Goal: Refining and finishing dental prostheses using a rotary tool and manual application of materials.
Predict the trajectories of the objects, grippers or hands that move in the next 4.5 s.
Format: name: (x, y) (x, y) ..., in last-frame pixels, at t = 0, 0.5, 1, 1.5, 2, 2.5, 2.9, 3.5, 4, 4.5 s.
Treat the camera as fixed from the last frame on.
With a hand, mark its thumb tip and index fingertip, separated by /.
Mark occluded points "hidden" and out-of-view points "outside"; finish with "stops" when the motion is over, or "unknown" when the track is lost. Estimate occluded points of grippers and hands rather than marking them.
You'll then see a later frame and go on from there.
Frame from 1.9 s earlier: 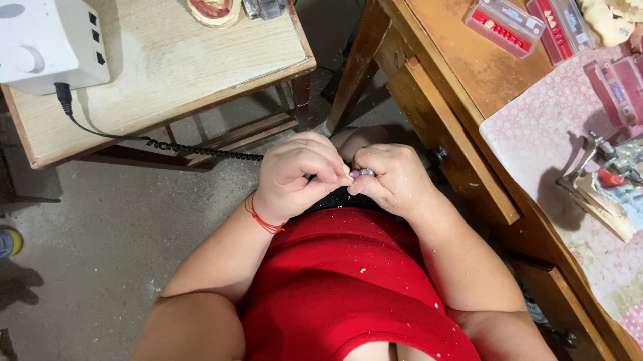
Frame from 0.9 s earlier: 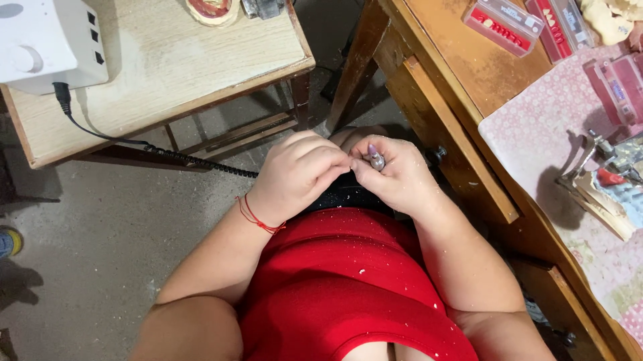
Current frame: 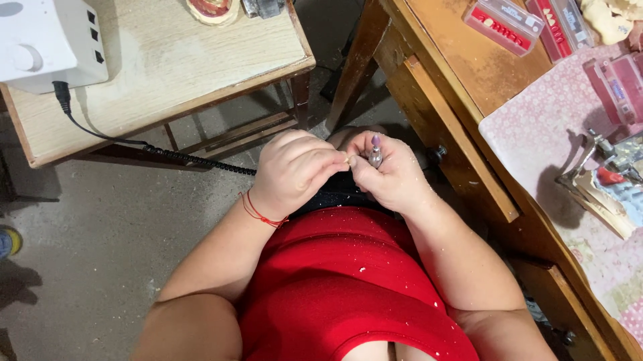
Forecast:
dark rotary handpiece with pink bur: (376, 157) (350, 135) (322, 121) (263, 122) (125, 55) (136, 77) (136, 77) hidden hidden hidden
metal articulator with dental casts and wax dentures: (607, 185) (607, 185) (607, 185) (607, 185) (607, 185) (607, 185) (607, 185) (607, 185) (607, 185) (619, 168)
left hand: (346, 160)/(342, 157) (247, 117)/(244, 115) (58, 86)/(93, 91) (280, 169)/(281, 161) (165, 90)/(155, 87) (393, 171)/(396, 163) (339, 165)/(329, 159) outside outside outside
right hand: (351, 162)/(349, 164) (339, 139)/(342, 135) (305, 135)/(314, 127) (265, 60)/(248, 58) (328, 134)/(304, 105) (309, 180)/(293, 158) (477, 280)/(473, 258) outside outside outside

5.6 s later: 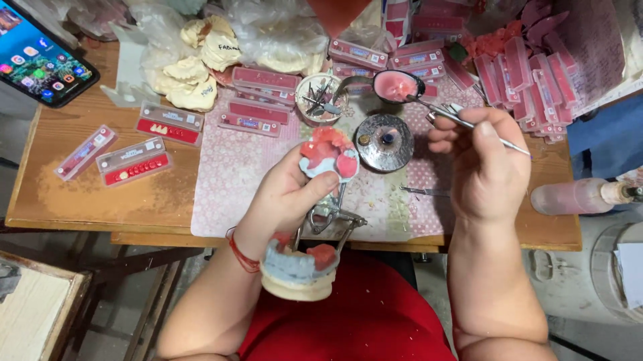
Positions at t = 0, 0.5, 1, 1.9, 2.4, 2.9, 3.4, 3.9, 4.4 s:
metal articulator with dental casts and wax dentures: (316, 214) (310, 220) (311, 225) (311, 232) (311, 234) (310, 235) (310, 235) (308, 229) (294, 193)
metal wax spatula: (469, 125) (455, 121) (459, 121) (451, 155) (419, 202) (422, 208) (424, 211) (457, 172) (436, 163)
left hand: (334, 172)/(332, 151) (334, 179)/(335, 168) (335, 182)/(338, 174) (334, 195)/(343, 178) (334, 197)/(340, 184) (333, 198)/(337, 187) (335, 199)/(341, 181) (331, 193)/(339, 164) (287, 162)/(274, 144)
right hand: (484, 128)/(466, 117) (466, 119)/(449, 109) (476, 122)/(457, 114) (466, 152)/(453, 151) (434, 207)/(426, 200) (435, 218)/(425, 210) (435, 225)/(424, 214) (453, 195)/(456, 157) (394, 192)/(395, 190)

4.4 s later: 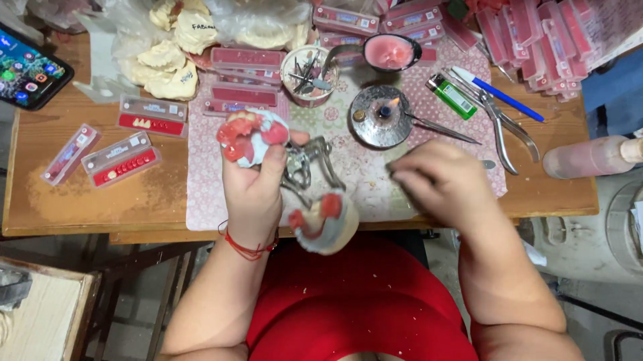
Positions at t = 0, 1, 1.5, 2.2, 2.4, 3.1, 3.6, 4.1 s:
small artificial tooth: hidden hidden (279, 173) (257, 188) (260, 187) (266, 185) (269, 190) (262, 194)
metal articulator with dental casts and wax dentures: (291, 178) (308, 181) (277, 178) (269, 178) stops
left hand: (279, 146)/(264, 127) (302, 170)/(279, 137) (300, 174)/(279, 144) (291, 182)/(281, 150) (289, 183)/(281, 148) (291, 180)/(281, 149) (295, 184)/(284, 150) (290, 186)/(283, 150)
right hand: (397, 168)/(398, 166) (340, 189)/(347, 179) (286, 173)/(284, 164) (264, 186)/(261, 179) (261, 188)/(262, 177) (263, 188)/(266, 178) (264, 195)/(265, 181) (263, 191)/(266, 183)

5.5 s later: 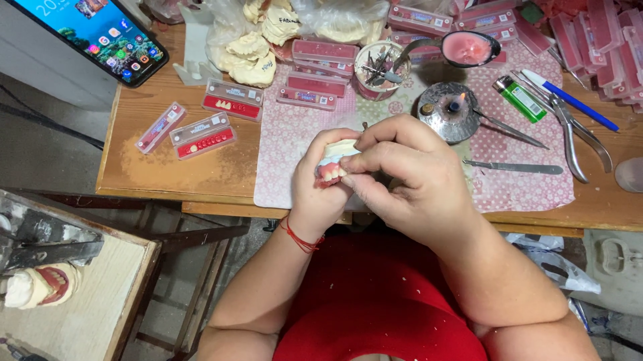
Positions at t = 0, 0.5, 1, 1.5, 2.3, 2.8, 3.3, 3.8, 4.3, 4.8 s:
small artificial tooth: (344, 172) (354, 171) (354, 181) (358, 181) (353, 179) hidden hidden hidden hidden hidden
metal articulator with dental casts and wax dentures: (338, 164) (341, 165) (346, 171) (349, 172) (348, 169) (365, 167) (373, 173) (395, 183) (399, 189) (394, 184)
left hand: (354, 173)/(355, 138) (361, 174)/(357, 140) (369, 179)/(361, 144) (371, 179)/(363, 144) (374, 178)/(362, 144) (364, 162)/(347, 133) (364, 159)/(355, 108) (373, 241)/(396, 143) (412, 237)/(404, 159) (412, 208)/(399, 160)
right hand: (346, 172)/(348, 166) (348, 173)/(361, 166) (353, 187)/(359, 181) (355, 189)/(362, 185) (354, 186)/(363, 174) (412, 211)/(436, 142) (391, 231)/(410, 130) (394, 238)/(399, 142) (392, 241)/(410, 155) (389, 223)/(422, 157)

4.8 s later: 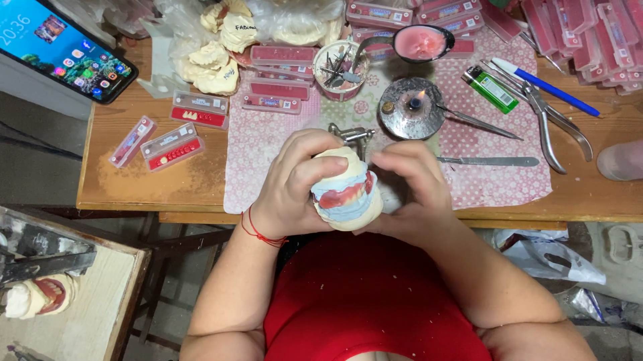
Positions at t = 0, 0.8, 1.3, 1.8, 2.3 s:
left hand: (368, 210)/(345, 163) (369, 199)/(351, 152) (370, 198)/(351, 152) (368, 201)/(344, 153) (369, 199)/(351, 156)
right hand: (346, 226)/(373, 158) (352, 208)/(371, 183) (355, 208)/(374, 184) (382, 187)/(414, 190) (373, 185)/(375, 182)

